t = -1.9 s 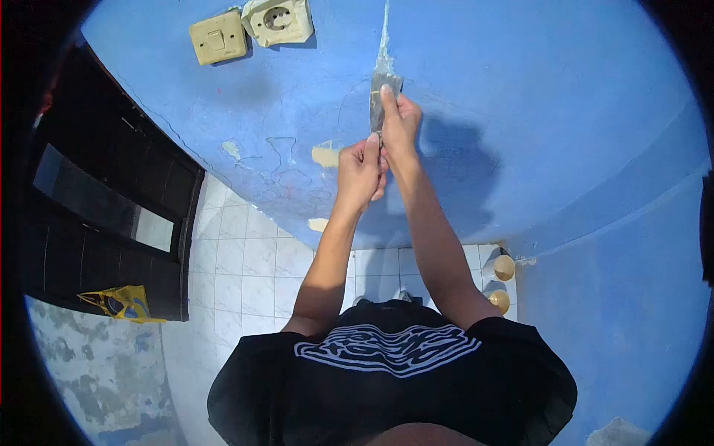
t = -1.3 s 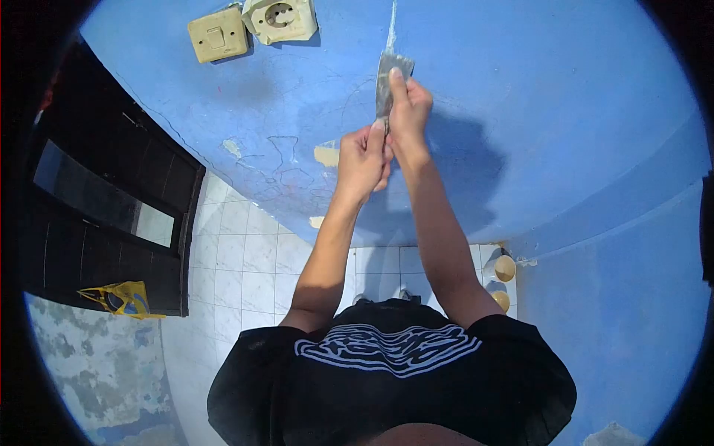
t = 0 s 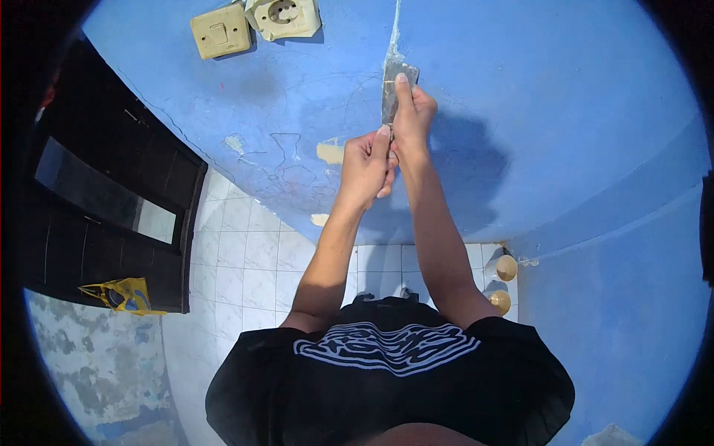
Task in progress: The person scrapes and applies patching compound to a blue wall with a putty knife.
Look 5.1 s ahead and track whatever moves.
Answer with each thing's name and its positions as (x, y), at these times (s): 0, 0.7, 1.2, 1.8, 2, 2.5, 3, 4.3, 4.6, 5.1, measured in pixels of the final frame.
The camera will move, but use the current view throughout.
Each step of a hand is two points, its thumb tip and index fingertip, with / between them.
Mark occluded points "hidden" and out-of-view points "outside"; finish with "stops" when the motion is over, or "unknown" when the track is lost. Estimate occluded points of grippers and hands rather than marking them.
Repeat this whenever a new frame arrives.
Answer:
metal putty knife with black handle: (389, 113) (392, 105) (398, 92) (391, 101) (390, 103) (388, 110) (392, 99) (388, 110) (388, 105) (393, 93)
right hand: (401, 72)/(395, 100) (403, 70)/(395, 95) (411, 59)/(405, 88) (406, 66)/(405, 99) (406, 69)/(402, 101) (402, 68)/(400, 100) (406, 61)/(402, 92) (400, 65)/(397, 97) (401, 63)/(398, 96) (404, 56)/(401, 86)

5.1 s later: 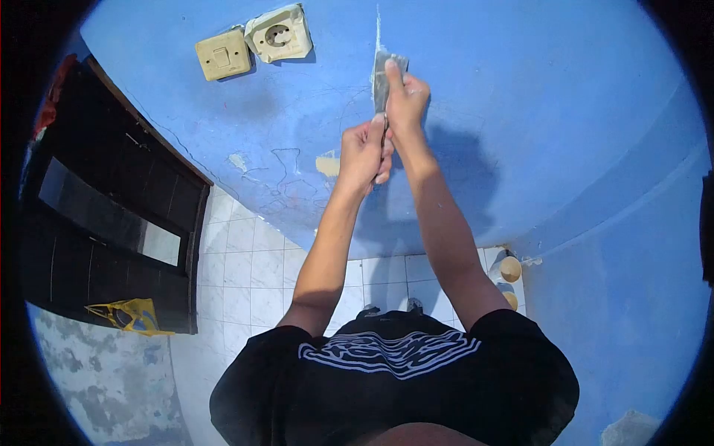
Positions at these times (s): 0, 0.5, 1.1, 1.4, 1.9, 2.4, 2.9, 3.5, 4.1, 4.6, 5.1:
metal putty knife with black handle: (382, 103) (378, 111) (384, 110) (385, 111) (381, 122) (386, 97) (378, 121) (381, 111) (381, 113) (383, 94) (380, 112)
left hand: (380, 119)/(389, 141) (371, 126)/(382, 145) (378, 126)/(386, 151) (379, 125)/(386, 148) (378, 135)/(386, 159) (381, 116)/(390, 142) (376, 133)/(383, 156) (378, 126)/(387, 150) (378, 127)/(385, 150) (376, 106)/(386, 131) (376, 122)/(386, 145)
right hand: (389, 68)/(388, 96) (380, 100)/(377, 111) (385, 77)/(371, 91) (385, 75)/(371, 88) (382, 86)/(369, 99) (388, 64)/(374, 76) (380, 85)/(368, 98) (381, 76)/(369, 89) (381, 77)/(369, 90) (385, 57)/(371, 71) (383, 75)/(370, 89)

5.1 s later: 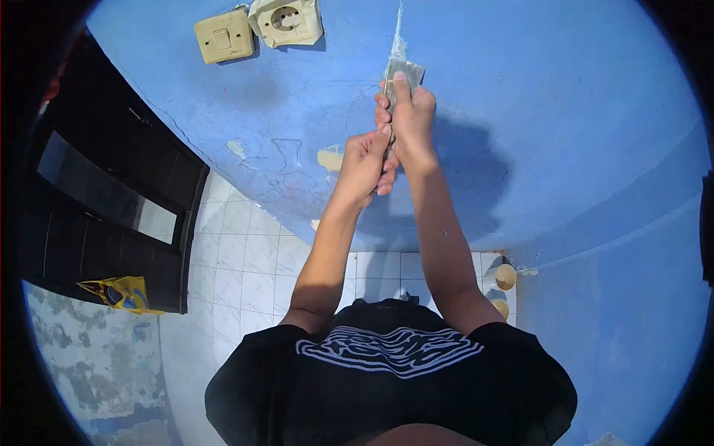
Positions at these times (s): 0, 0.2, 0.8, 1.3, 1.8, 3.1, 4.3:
metal putty knife with black handle: (392, 113) (397, 95) (399, 94) (395, 109) (401, 92) stops
left hand: (386, 122)/(394, 149) (391, 110)/(396, 139) (392, 112)/(399, 143) (390, 122)/(399, 152) (394, 107)/(403, 136) (393, 101)/(400, 130) (393, 95)/(402, 128)
right hand: (398, 72)/(383, 86) (402, 56)/(386, 68) (406, 57)/(390, 71) (400, 71)/(385, 85) (406, 52)/(389, 65) (406, 47)/(388, 62) (406, 41)/(390, 55)

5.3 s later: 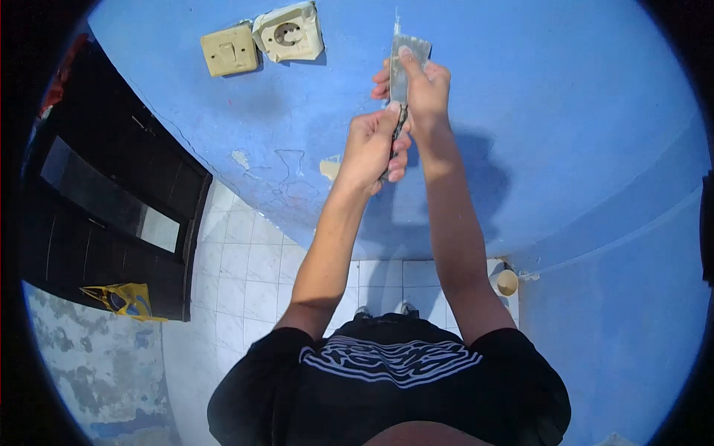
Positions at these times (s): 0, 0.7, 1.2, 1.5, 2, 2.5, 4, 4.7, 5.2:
metal putty knife with black handle: (400, 94) (399, 96) (401, 80) (400, 87) (400, 79) (396, 95) (365, 224) (395, 127) (397, 104)
left hand: (395, 102)/(409, 129) (388, 123)/(408, 128) (393, 110)/(412, 118) (394, 113)/(410, 122) (394, 107)/(409, 123) (392, 115)/(405, 133) (362, 242)/(365, 254) (390, 150)/(403, 161) (393, 131)/(406, 149)
right hand: (404, 47)/(385, 61) (404, 44)/(386, 60) (408, 36)/(389, 54) (406, 39)/(387, 55) (408, 31)/(389, 49) (405, 38)/(388, 57) (438, 285)/(438, 281) (400, 92)/(386, 112) (403, 72)/(390, 95)

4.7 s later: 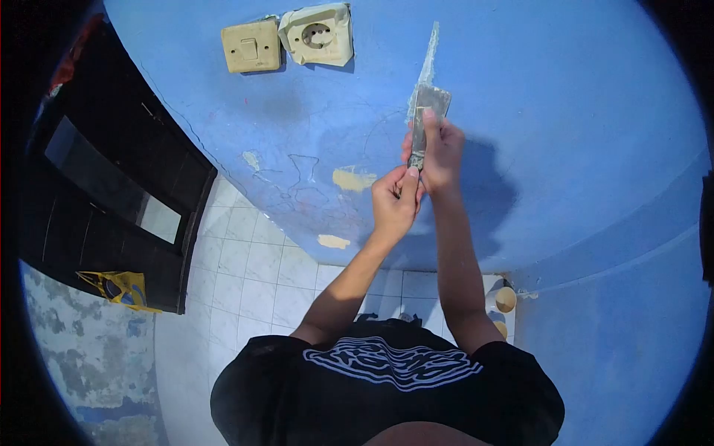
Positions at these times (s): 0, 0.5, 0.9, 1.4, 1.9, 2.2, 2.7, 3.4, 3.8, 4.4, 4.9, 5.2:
metal putty knife with black handle: (419, 145) (424, 122) (428, 102) (425, 116) (433, 101) (430, 109) (437, 89) (427, 117) (416, 149) (418, 131) (404, 137) (397, 133)
left hand: (412, 169)/(424, 181) (418, 150)/(428, 169) (420, 135)/(432, 155) (421, 134)/(432, 157) (427, 127)/(443, 145) (427, 126)/(442, 147) (431, 118)/(446, 139) (421, 142)/(434, 160) (411, 170)/(421, 186) (408, 160)/(414, 177) (394, 165)/(394, 181) (385, 165)/(382, 173)
right hand: (428, 110)/(411, 128) (434, 90)/(418, 112) (438, 66)/(422, 88) (439, 68)/(421, 88) (442, 54)/(426, 77) (444, 53)/(426, 76) (442, 46)/(426, 68) (436, 72)/(420, 93) (426, 111)/(411, 129) (432, 99)/(411, 119) (419, 102)/(400, 120) (419, 103)/(392, 121)

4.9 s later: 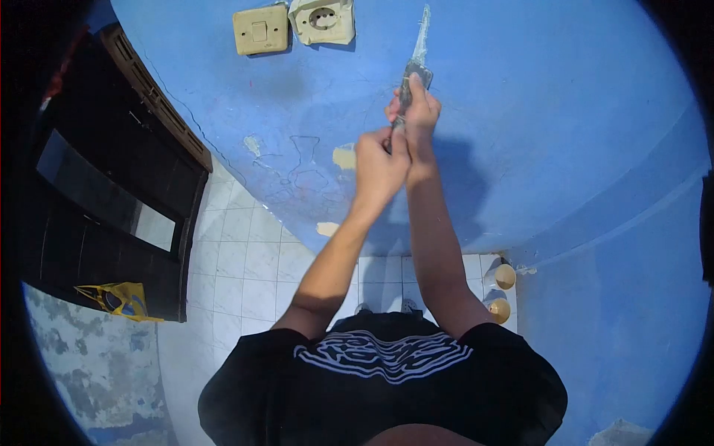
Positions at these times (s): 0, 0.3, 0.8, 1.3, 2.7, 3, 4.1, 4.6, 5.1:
metal putty knife with black handle: (405, 105) (399, 101) (376, 102) (381, 105) (390, 102) (391, 102) (380, 100) (384, 103) (392, 111)
left hand: (398, 130)/(399, 146) (391, 127)/(388, 137) (370, 119)/(363, 128) (374, 126)/(370, 126) (382, 128)/(377, 127) (382, 125)/(378, 128) (376, 121)/(371, 126) (382, 125)/(377, 128) (388, 134)/(389, 144)
right hand: (416, 74)/(399, 91) (416, 75)/(393, 92) (404, 73)/(378, 88) (413, 73)/(385, 91) (416, 71)/(388, 94) (417, 69)/(389, 91) (412, 68)/(382, 91) (416, 71)/(386, 92) (415, 76)/(391, 100)

